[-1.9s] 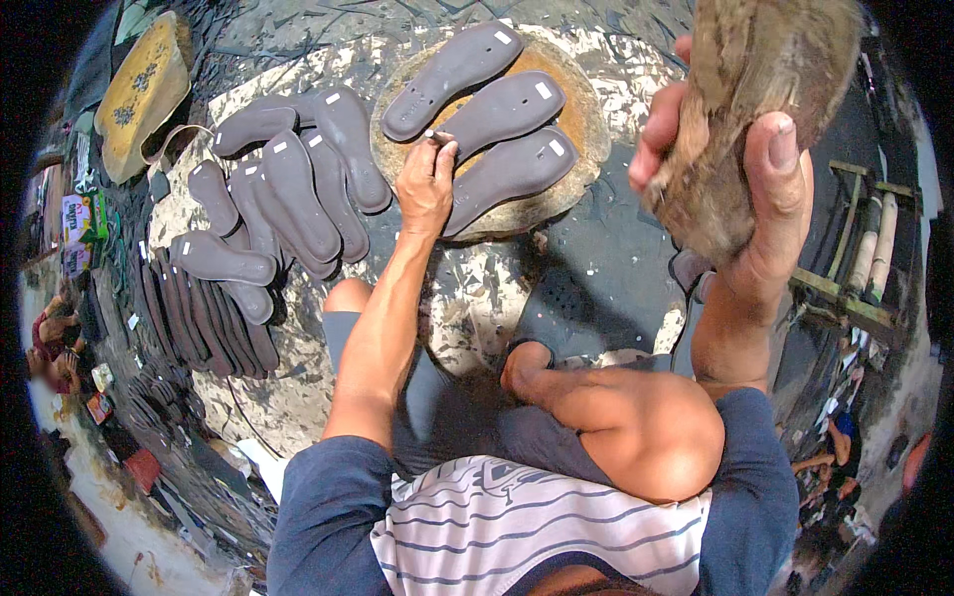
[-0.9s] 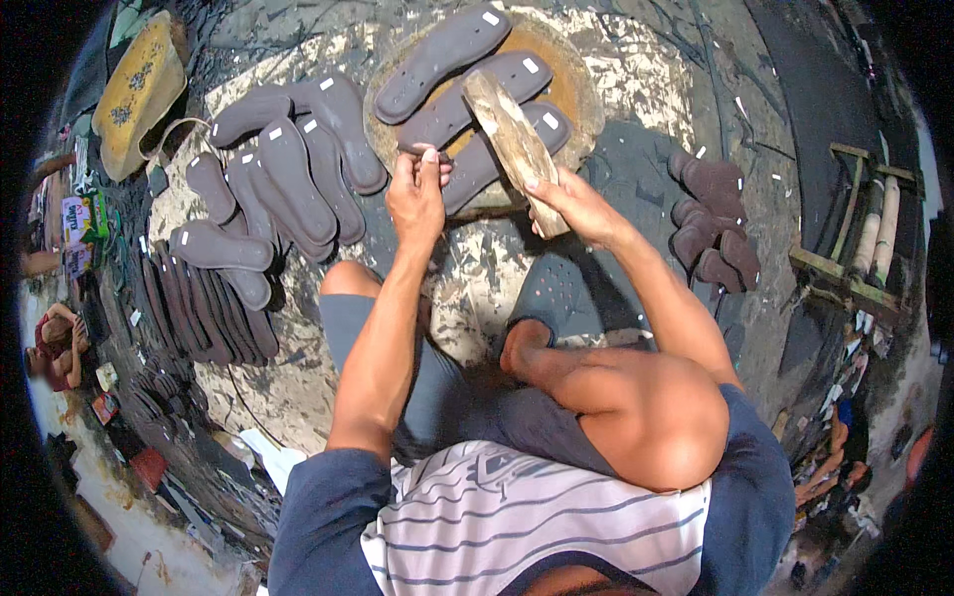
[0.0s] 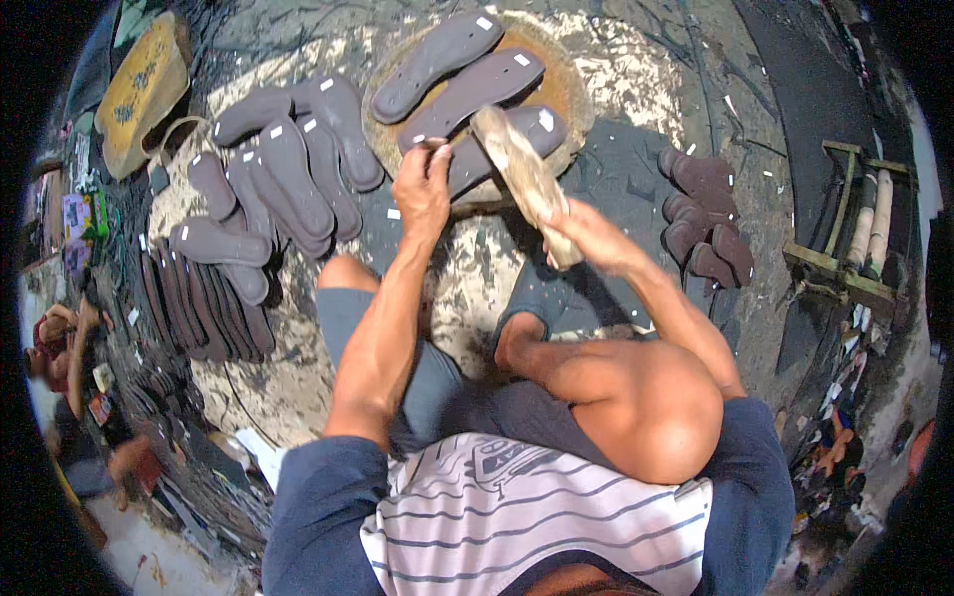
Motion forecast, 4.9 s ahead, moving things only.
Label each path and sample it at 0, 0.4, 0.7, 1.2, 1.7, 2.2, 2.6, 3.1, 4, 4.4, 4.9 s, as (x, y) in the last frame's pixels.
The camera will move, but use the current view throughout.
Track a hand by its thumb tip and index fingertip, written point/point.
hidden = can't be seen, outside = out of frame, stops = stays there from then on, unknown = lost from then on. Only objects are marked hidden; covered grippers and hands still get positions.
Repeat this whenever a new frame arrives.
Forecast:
wooden block mallet: (525, 182) (522, 183) (599, 138) (530, 192) (602, 150) (581, 120) (572, 152) (593, 153) (574, 89) (568, 94) (568, 94)
metal hole punch: (429, 145) (438, 160) (438, 163) (435, 162) (562, 218) (535, 195) (533, 213) (554, 206) hidden hidden hidden
brown sandal sole: (435, 64) (435, 64) (435, 64) (435, 64) (435, 64) (449, 71) (464, 79) (487, 92) hidden hidden hidden
brown sandal sole: (480, 153) (480, 153) (480, 153) (480, 153) (516, 149) (456, 40) (485, 77) (490, 98) (500, 142) (520, 202) (516, 197)
left hand: (436, 152)/(434, 147) (452, 163)/(451, 163) (458, 172)/(453, 166) (451, 161)/(446, 158) (482, 194)/(475, 148) (427, 104)/(419, 51) (454, 129)/(446, 78) (408, 134)/(483, 141) (472, 220)/(457, 164) (511, 168)/(516, 159) (521, 181)/(512, 150)
right hand: (542, 220)/(532, 220) (540, 216)/(530, 216) (613, 156)/(581, 161) (549, 225)/(542, 219) (585, 200)/(591, 182) (567, 168)/(569, 158) (562, 192)/(557, 180) (585, 189)/(577, 183) (557, 123)/(578, 102) (560, 160)/(573, 116) (544, 176)/(545, 147)

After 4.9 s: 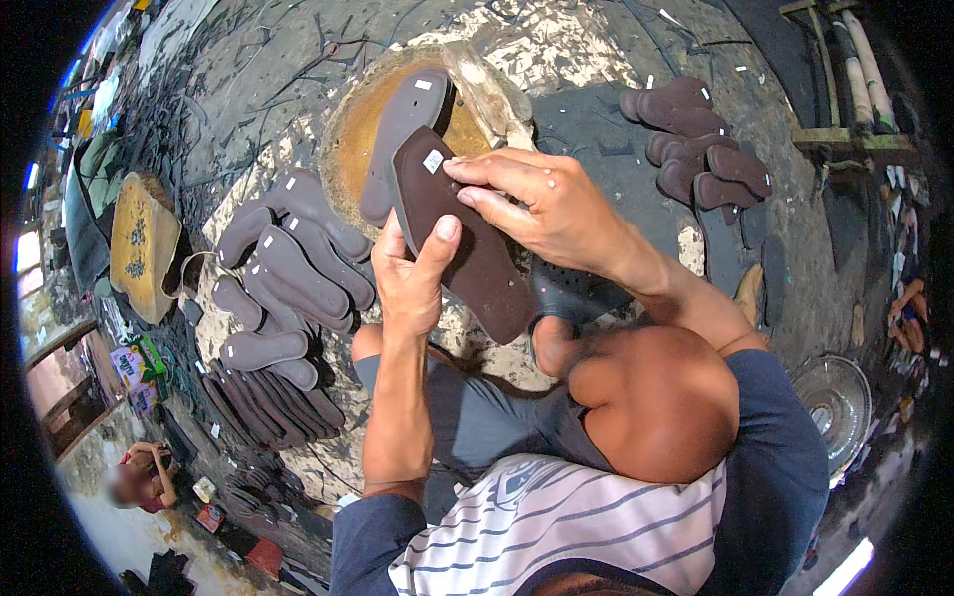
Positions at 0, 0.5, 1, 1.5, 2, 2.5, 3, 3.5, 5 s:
wooden block mallet: (489, 97) (489, 97) (489, 97) (489, 97) (489, 97) (489, 97) (484, 97) (594, 110) (453, 167)
metal hole punch: hidden hidden hidden (491, 161) (500, 146) (510, 129) hidden hidden hidden
brown sandal sole: (459, 231) (453, 232) (460, 194) (373, 130) (713, 174) hidden hidden hidden hidden
brown sandal sole: (303, 273) (303, 273) (303, 273) (303, 273) (303, 273) (291, 280) (289, 211) (287, 218) (457, 168)
left hand: (452, 217)/(442, 187) (437, 206)/(439, 189) (485, 220)/(418, 172) (398, 173)/(351, 137) (421, 144)/(371, 117) (333, 292)/(286, 293) (334, 230)/(285, 226) (333, 238)/(286, 220) (509, 238)/(510, 222)
right hand: (470, 203)/(460, 175) (467, 179)/(468, 164) (480, 155)/(480, 130) (568, 141)/(575, 120) (490, 164)/(475, 152) (519, 137)/(512, 119) (497, 148)/(515, 96) (596, 159)/(621, 124) (499, 215)/(486, 163)

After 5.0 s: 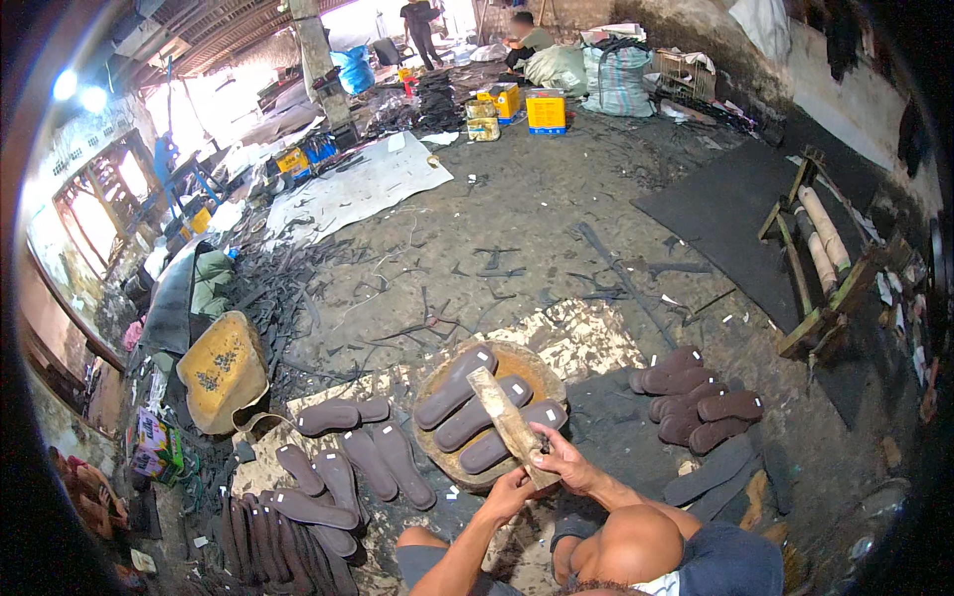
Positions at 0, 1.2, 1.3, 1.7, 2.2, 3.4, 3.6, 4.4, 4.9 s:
wooden block mallet: (511, 425) (571, 378) (582, 374) (569, 390) (576, 408) (569, 395) (566, 417) (561, 404) (558, 403)
metal hole punch: hidden (424, 472) (422, 469) (451, 450) (479, 449) (434, 421) (503, 398) (518, 397) (532, 407)
left hand: (543, 479)/(545, 470) (433, 462)/(432, 463) (427, 465)/(429, 468) (457, 448)/(459, 443) (480, 457)/(483, 447) (422, 414)/(426, 416) (504, 395)/(507, 400) (529, 404)/(526, 403) (531, 419)/(528, 412)
right hand: (538, 458)/(533, 426) (575, 401)/(576, 387) (589, 396)/(580, 389) (588, 402)/(566, 405) (574, 432)/(566, 425) (574, 413)/(572, 402) (571, 429)/(566, 434) (571, 415)/(565, 419) (570, 433)/(565, 432)

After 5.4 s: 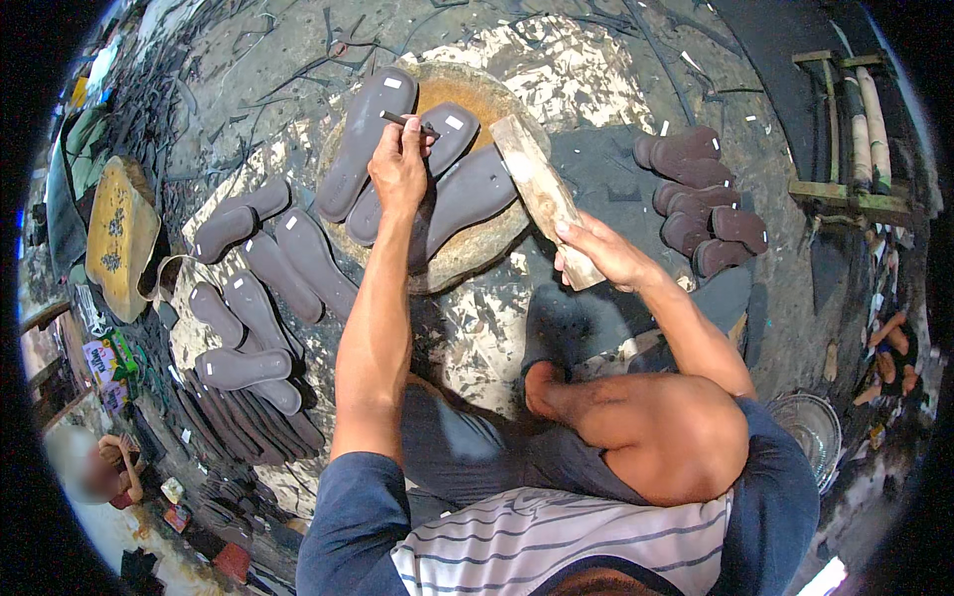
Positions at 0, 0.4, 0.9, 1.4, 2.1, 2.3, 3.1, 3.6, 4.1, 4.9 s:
wooden block mallet: (546, 201) (589, 89) (500, 156) (501, 163) (408, 78) (437, 111) (422, 123) (354, 152) (421, 164) (383, 146)
metal hole punch: (407, 124) (412, 123) (408, 128) (357, 95) (383, 99) (367, 100) (320, 161) (343, 149) (337, 174) (370, 150)
left hand: (413, 119)/(418, 124) (432, 128)/(427, 127) (409, 128)/(413, 126) (356, 89)/(365, 94) (391, 116)/(381, 111) (352, 101)/(354, 103) (321, 155)/(327, 156) (342, 161)/(335, 152) (337, 168)/(346, 167) (367, 165)/(361, 158)
right hand: (562, 222)/(551, 230) (612, 90)/(570, 114) (518, 177)/(519, 196) (518, 186)/(509, 203) (434, 111)/(448, 130) (446, 123)/(457, 147) (441, 140)/(441, 158) (394, 192)/(403, 174) (436, 180)/(444, 197) (406, 185)/(425, 172)

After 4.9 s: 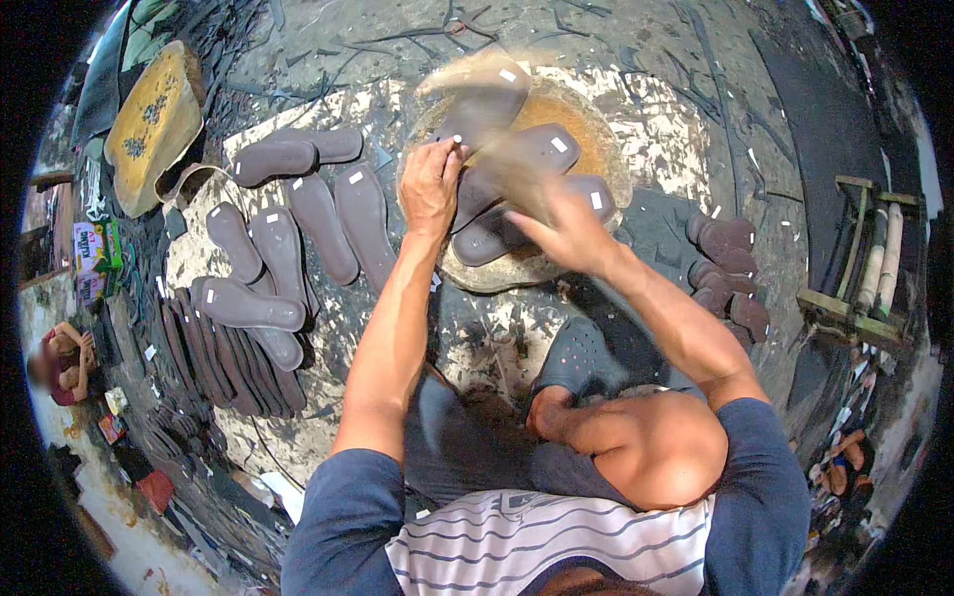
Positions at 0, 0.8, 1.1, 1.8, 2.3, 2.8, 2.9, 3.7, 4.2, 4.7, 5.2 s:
wooden block mallet: (499, 149) (533, 171) (573, 137) (511, 167) (532, 215) (748, 335) (499, 227) (593, 210) (557, 248) (560, 262) (751, 376)
metal hole punch: (456, 143) (425, 172) (431, 166) (446, 161) (439, 185) (461, 191) (441, 202) (460, 200) (481, 212) (477, 230) (501, 235)
left hand: (449, 157)/(444, 147) (430, 171)/(435, 174) (441, 173)/(436, 173) (450, 190)/(445, 180) (449, 187)/(449, 190) (468, 204)/(466, 192) (470, 210)/(471, 193) (472, 209)/(473, 209) (481, 223)/(477, 210) (485, 233)/(482, 233) (502, 248)/(497, 238)
right hand: (515, 194)/(527, 187) (549, 196)/(531, 217) (592, 136)/(546, 159) (539, 231)/(532, 248) (544, 240)/(535, 256) (576, 282)/(579, 236) (534, 273)/(545, 259) (607, 242)/(578, 260) (572, 285)/(556, 293) (571, 287)/(558, 296) (621, 332)/(617, 289)

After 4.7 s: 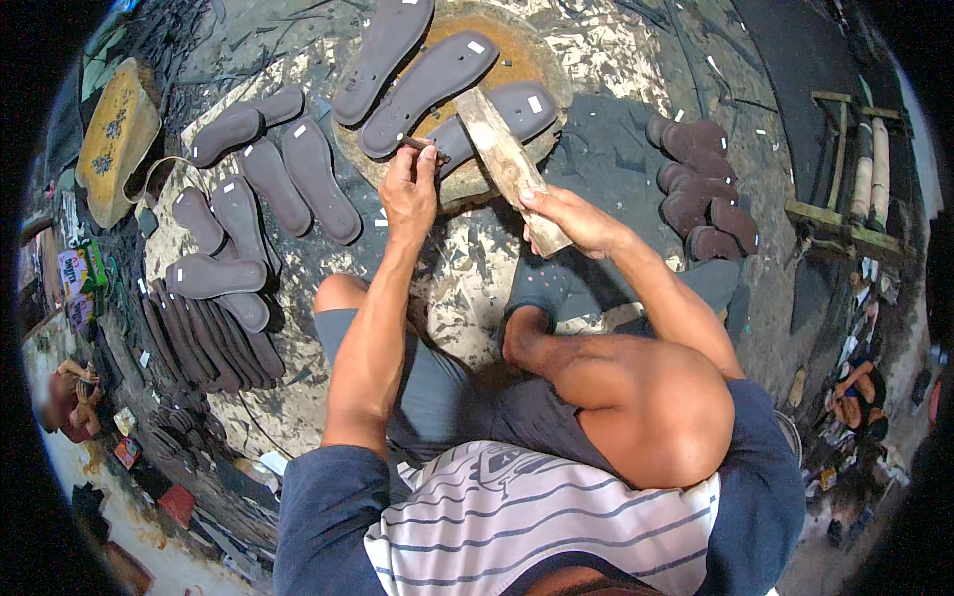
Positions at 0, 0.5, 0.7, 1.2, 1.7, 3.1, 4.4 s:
wooden block mallet: (511, 168) (740, 254) (495, 136) (541, 130) (562, 96) (528, 101) (589, 121)
metal hole punch: (422, 148) (448, 150) (446, 153) (511, 196) (519, 152) (497, 161) (539, 164)
brown sandal sole: (477, 128) (477, 128) (477, 128) (477, 128) (453, 56) hidden hidden
brown sandal sole: (276, 186) (276, 186) (276, 186) (276, 186) (276, 186) (267, 171) (443, 59)
brown sandal sole: (319, 179) (319, 179) (319, 179) (319, 179) (319, 179) hidden (407, 33)
left hand: (430, 149)/(429, 152) (451, 164)/(445, 153) (444, 167)/(440, 153) (494, 198)/(487, 165) (415, 113)/(399, 63) (310, 198)/(264, 186) (398, 124)/(398, 72)
right hand: (524, 190)/(516, 207) (565, 206)/(562, 169) (518, 201)/(517, 210) (536, 186)/(541, 157) (544, 142)/(546, 123) (522, 139)/(521, 137) (561, 156)/(559, 147)

